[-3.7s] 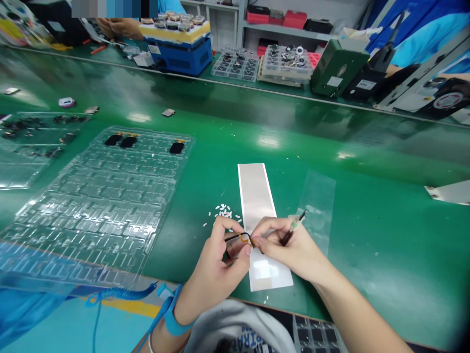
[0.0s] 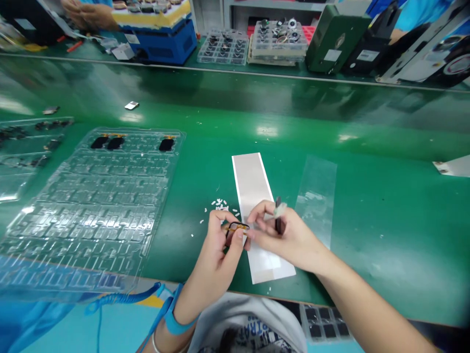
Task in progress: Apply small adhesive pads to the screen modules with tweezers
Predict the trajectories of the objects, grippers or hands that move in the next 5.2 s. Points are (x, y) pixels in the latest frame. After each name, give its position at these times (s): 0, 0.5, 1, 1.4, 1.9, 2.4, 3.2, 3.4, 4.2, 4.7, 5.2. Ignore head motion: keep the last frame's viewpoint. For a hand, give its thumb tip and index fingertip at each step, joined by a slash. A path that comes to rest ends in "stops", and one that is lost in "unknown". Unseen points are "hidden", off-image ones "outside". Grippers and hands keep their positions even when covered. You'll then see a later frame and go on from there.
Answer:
black tweezers with tape wrap: (278, 218) (333, 274) (329, 275) (346, 279) (336, 272) (331, 266) (332, 266) (330, 263) (380, 266) (374, 265) (417, 299)
small black screen module with flex cable: (236, 233) (254, 289) (253, 287) (257, 257) (256, 254) (256, 252) (256, 253) (256, 253) (296, 268) (306, 263) (288, 254)
beige square adhesive pad: (268, 275) (272, 274) (269, 279) (263, 262) (259, 257) (259, 257) (260, 257) hidden hidden hidden hidden
left hand: (239, 227)/(235, 228) (252, 290)/(263, 284) (252, 289)/(263, 284) (256, 253)/(256, 250) (253, 247)/(256, 247) (255, 244)/(256, 245) (254, 244)/(255, 248) (257, 246)/(254, 250) (300, 269)/(303, 267) (308, 265)/(319, 263) (296, 254)/(308, 241)
right hand: (251, 226)/(258, 227) (299, 275)/(298, 273) (298, 275)/(299, 278) (311, 269)/(324, 277) (296, 261)/(310, 265) (295, 256)/(305, 261) (295, 256)/(305, 260) (296, 256)/(304, 260) (337, 254)/(342, 252) (333, 255)/(331, 253) (353, 272)/(386, 282)

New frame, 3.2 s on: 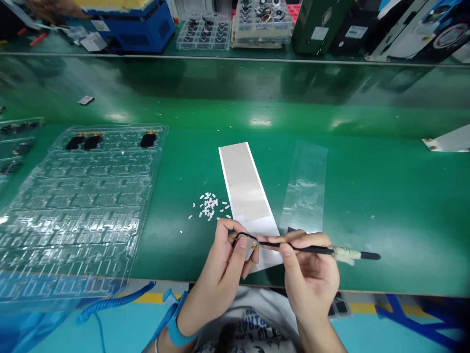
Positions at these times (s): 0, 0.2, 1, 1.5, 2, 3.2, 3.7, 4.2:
black tweezers with tape wrap: (320, 250) (318, 247) (370, 247) (364, 245) (403, 276) (358, 272) (355, 271) (359, 268)
small black screen module with flex cable: (245, 244) (246, 244) (283, 256) (292, 251) (273, 243) (264, 232) stops
left hand: (243, 235)/(245, 240) (246, 237)/(243, 241) (291, 256)/(295, 254) (299, 252)/(311, 249) (287, 242)/(299, 228) (265, 235)/(278, 202) (265, 235)/(275, 202) (265, 233)/(279, 204)
right hand: (285, 243)/(293, 247) (285, 244)/(293, 247) (328, 238)/(333, 236) (324, 240)/(322, 237) (341, 254)/(372, 262) (302, 247)/(320, 255) (299, 248)/(316, 255) (305, 247)/(323, 255)

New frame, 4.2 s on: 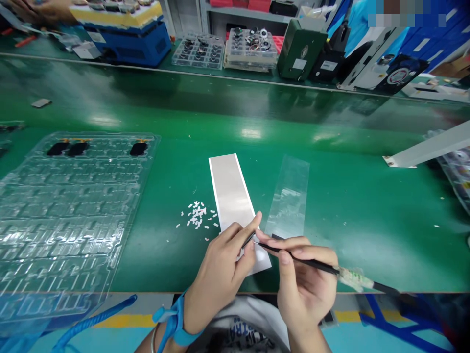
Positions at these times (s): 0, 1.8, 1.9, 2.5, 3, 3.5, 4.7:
black tweezers with tape wrap: (325, 267) hidden hidden (238, 274) (236, 247) (233, 210) (262, 226)
small black screen module with flex cable: (248, 240) (202, 122) stops
small black screen module with flex cable: (138, 149) hidden hidden (205, 247) (204, 246) (204, 251) (219, 245)
left hand: (250, 240)/(263, 212) (149, 142)/(140, 142) (149, 137)/(144, 139) (212, 241)/(219, 241) (213, 242)/(219, 243) (216, 246)/(212, 250) (226, 241)/(224, 241)

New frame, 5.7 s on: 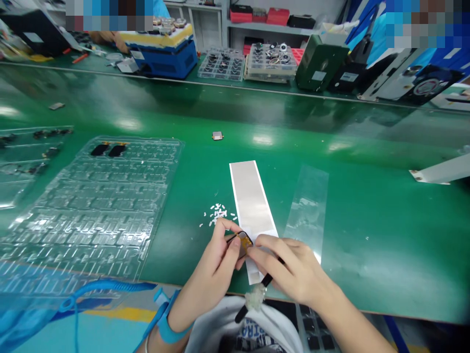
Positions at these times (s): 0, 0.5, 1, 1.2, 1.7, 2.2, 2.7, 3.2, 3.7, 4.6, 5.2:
black tweezers with tape wrap: (264, 283) (294, 247) (291, 241) (288, 240) (287, 235) (329, 256) (305, 271) (338, 279) (327, 266) (319, 263) (317, 263)
small black screen module with flex cable: (241, 244) (240, 249) (245, 252) (245, 250) (247, 249) (238, 274) (249, 274) (246, 262) (250, 249) stops
beige square adhesive pad: (253, 277) (253, 277) (253, 277) (253, 277) (253, 277) (253, 277) (263, 275) (275, 274) (263, 244) (255, 253) (254, 254)
left hand: (238, 235)/(240, 238) (246, 246)/(242, 246) (254, 256)/(249, 249) (252, 255)/(248, 248) (253, 247)/(253, 248) (241, 271)/(243, 270) (249, 276)/(257, 268) (250, 263)/(251, 263) (262, 244)/(253, 235) (247, 241)/(253, 242) (251, 240)/(249, 244)
right hand: (265, 257)/(251, 252) (261, 241)/(260, 245) (256, 252)/(260, 258) (254, 250)/(261, 257) (255, 251)/(266, 256) (303, 252)/(283, 261) (282, 273)/(282, 272) (316, 271)/(317, 276) (305, 253)/(314, 258) (294, 251)/(302, 257) (294, 253)/(299, 256)

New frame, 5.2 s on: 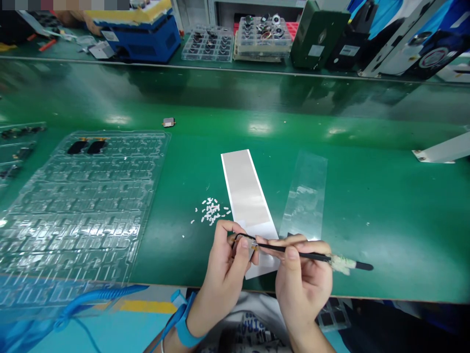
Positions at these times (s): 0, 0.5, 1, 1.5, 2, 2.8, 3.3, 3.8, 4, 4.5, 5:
black tweezers with tape wrap: (316, 256) (369, 248) (360, 255) (359, 255) (363, 255) (369, 255) (394, 273) (370, 266) (368, 266) (358, 262) (359, 265)
small black screen module with flex cable: (245, 245) (275, 254) (297, 262) (297, 261) (293, 259) (285, 251) (279, 246) (267, 240) (266, 239) stops
left hand: (245, 235)/(243, 239) (276, 257)/(281, 254) (301, 267)/(306, 268) (301, 265)/(305, 264) (296, 262)/(301, 261) (292, 267)/(295, 273) (290, 247)/(299, 240) (271, 238)/(285, 227) (269, 237)/(284, 218) stops
right hand: (291, 246)/(296, 250) (328, 237)/(341, 239) (323, 246)/(325, 246) (322, 247)/(322, 248) (327, 246)/(331, 249) (334, 248)/(343, 251) (341, 257)/(369, 266) (318, 249)/(343, 258) (314, 249)/(339, 258) (305, 244)/(326, 252) (305, 246)/(327, 255)

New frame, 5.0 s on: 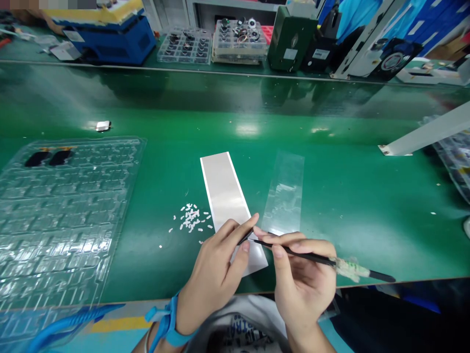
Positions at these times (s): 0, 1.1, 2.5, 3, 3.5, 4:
black tweezers with tape wrap: (322, 259) (320, 259) (317, 264) (315, 264) (317, 266) (308, 241)
left hand: (246, 242)/(260, 215) (245, 240)/(259, 213) (246, 241)/(259, 213) (246, 242)/(259, 213) (245, 239)/(258, 209) (236, 233)/(249, 225)
right hand: (277, 245)/(293, 253) (277, 244)/(293, 251) (274, 246)/(288, 254) (271, 248)/(286, 256) (274, 249)/(289, 257) (284, 237)/(272, 235)

